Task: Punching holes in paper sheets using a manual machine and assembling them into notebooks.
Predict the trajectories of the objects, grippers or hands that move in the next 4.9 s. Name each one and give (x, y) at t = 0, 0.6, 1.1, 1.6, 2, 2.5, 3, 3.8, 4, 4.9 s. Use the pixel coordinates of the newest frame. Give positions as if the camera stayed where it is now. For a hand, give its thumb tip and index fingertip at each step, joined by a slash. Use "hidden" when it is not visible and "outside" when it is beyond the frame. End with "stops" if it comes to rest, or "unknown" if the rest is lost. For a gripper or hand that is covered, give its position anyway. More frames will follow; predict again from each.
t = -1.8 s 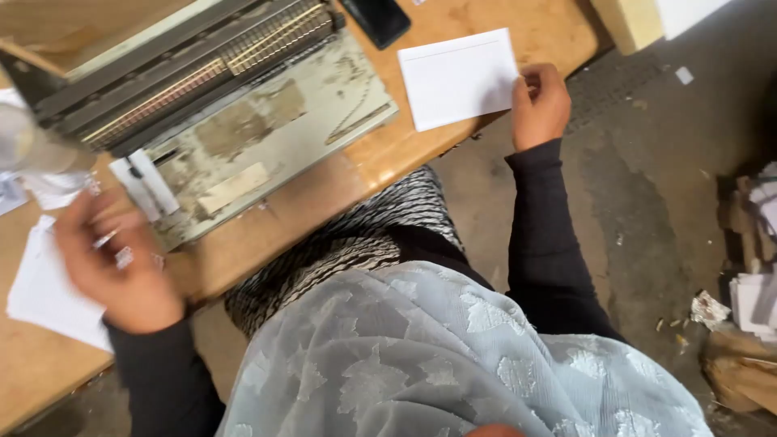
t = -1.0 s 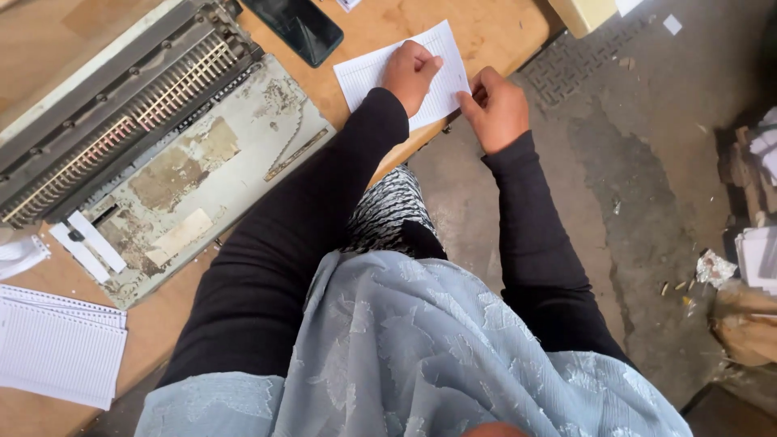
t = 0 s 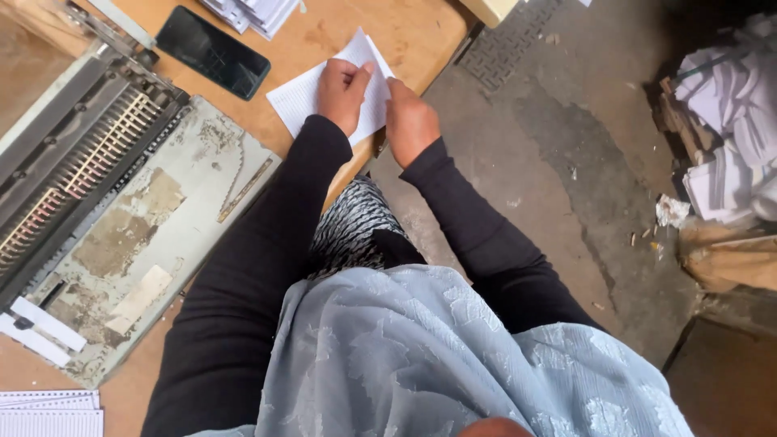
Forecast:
batch of lined paper sheets: (334, 95) (300, 116) (158, 224) (125, 226) (103, 249) (98, 254) (96, 253) (79, 266) (82, 268) (101, 261)
metal punch machine lever: (121, 22) (121, 22) hidden hidden hidden hidden hidden hidden hidden (74, 111)
left hand: (368, 65)/(355, 79) (359, 166)/(355, 163) (202, 253)/(197, 244) (157, 249)/(145, 237) (138, 268)/(110, 249) (136, 272)/(104, 253) (131, 276)/(99, 255) (117, 285)/(99, 258) (116, 283)/(99, 258) (139, 275)/(113, 255)
right hand: (392, 104)/(388, 81) (384, 116)/(385, 88) (232, 193)/(218, 170) (179, 207)/(164, 183) (141, 213)/(122, 191) (130, 219)/(110, 198) (131, 218)/(115, 194) unknown

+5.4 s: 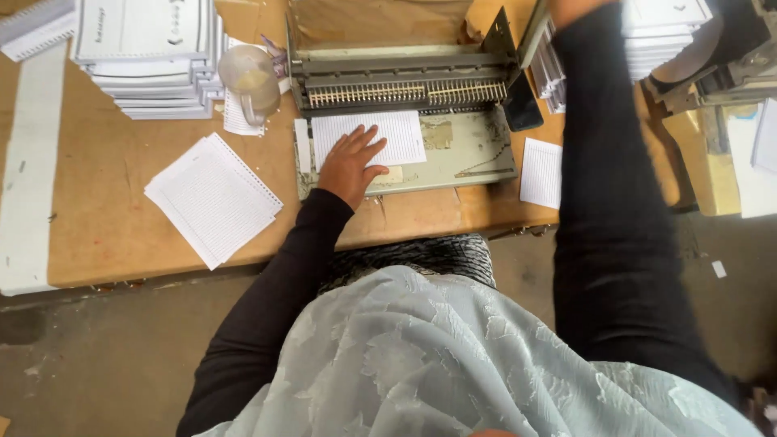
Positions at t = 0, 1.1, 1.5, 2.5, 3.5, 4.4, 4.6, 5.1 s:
batch of lined paper sheets: (368, 140) (378, 143) (378, 143) (378, 143) (372, 130) (197, 193) (204, 191) (209, 199)
left hand: (387, 168)/(384, 142) (374, 142)/(375, 118) (377, 146)/(377, 119) (359, 139)/(356, 117) (356, 166)/(385, 137) (174, 207)/(159, 199) (182, 209)/(145, 198) (429, 149)/(437, 132)

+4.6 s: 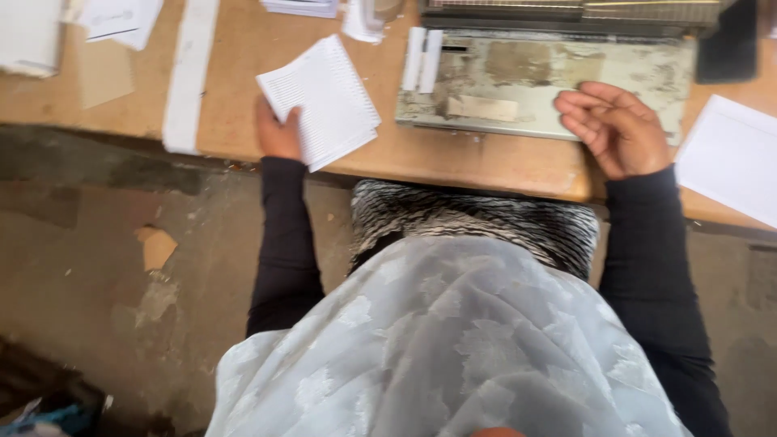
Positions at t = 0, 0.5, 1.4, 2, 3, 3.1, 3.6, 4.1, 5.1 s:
batch of lined paper sheets: (733, 158) (733, 158) (725, 166) (756, 168) (647, 78) (598, 78) (588, 80) (542, 88) (533, 64)
left hand: (293, 110)/(266, 92) (558, 90)/(578, 68) outside outside (586, 59)/(601, 35) (555, 55)/(558, 46) (512, 80)/(496, 49) (483, 97)/(468, 80) (480, 57)/(480, 44)
right hand: (593, 113)/(582, 90) outside outside outside (698, 102)/(735, 74) (661, 87)/(694, 59) (622, 91)/(639, 69) (586, 117)/(619, 93) (590, 68)/(608, 51)

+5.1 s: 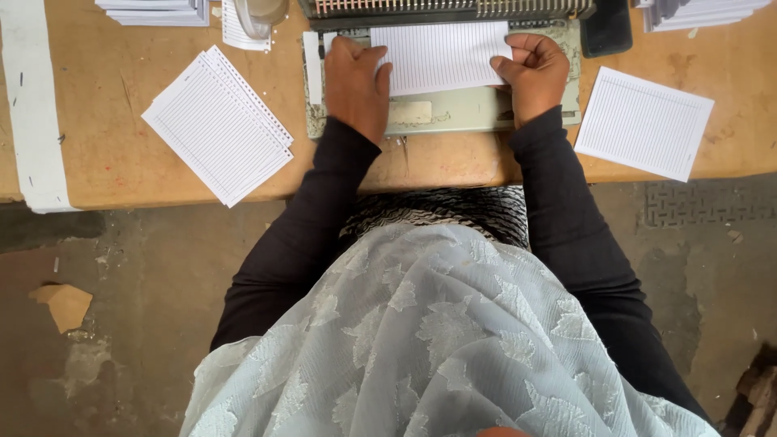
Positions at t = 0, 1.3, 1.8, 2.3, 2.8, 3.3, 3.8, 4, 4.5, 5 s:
batch of lined paper sheets: (439, 57) (395, 59) (390, 58) (396, 57) (393, 61) (391, 59) (372, 61) (235, 93) (220, 128) (220, 128)
left hand: (387, 64)/(384, 50) (408, 95)/(406, 69) (413, 94)/(408, 69) (413, 98)/(409, 71) (406, 98)/(403, 69) (404, 97)/(402, 70) (343, 100)/(354, 77) (199, 104)/(189, 95) (191, 141)/(155, 130) (639, 127)/(663, 123)
right hand: (494, 59)/(508, 42) outside outside outside (535, 42)/(528, 42) (514, 56)/(527, 28) (521, 68)/(520, 41) (519, 69)/(517, 41) (636, 110)/(644, 99) (701, 170)/(685, 178)

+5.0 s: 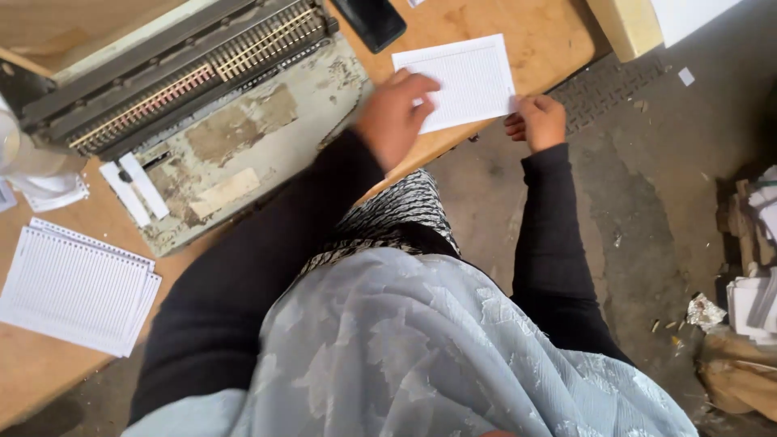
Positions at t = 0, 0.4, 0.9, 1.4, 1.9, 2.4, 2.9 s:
batch of lined paper sheets: (454, 83) (452, 78) (447, 75) (450, 78) (407, 91) (262, 120) (225, 134)
left hand: (421, 103)/(436, 90) (476, 75)/(477, 75) (494, 59)/(472, 70) (497, 72)/(470, 81) (421, 146)/(419, 154) (272, 157)/(275, 161) (244, 166)/(235, 141)
right hand: (518, 98)/(513, 110) (514, 96)/(526, 107) (501, 103)/(510, 112) (507, 98)/(505, 85) (466, 112)/(472, 93) (321, 116)/(319, 96) (264, 117)/(254, 101)

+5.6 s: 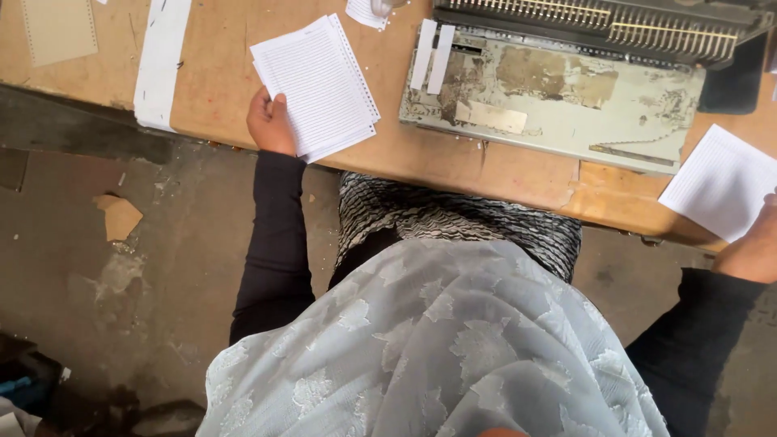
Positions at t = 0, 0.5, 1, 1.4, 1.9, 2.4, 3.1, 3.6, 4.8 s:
batch of lined paper sheets: (721, 182) (721, 182) (711, 189) (721, 185) (720, 190) (770, 209) (570, 87) (522, 73) (495, 73)
left hand: (279, 96)/(275, 83) (504, 92)/(516, 64) (749, 216)/(767, 220) outside outside/(764, 208) (737, 257)/(767, 245) (564, 127)/(569, 129) (513, 105)/(534, 85) (494, 102)/(503, 78)

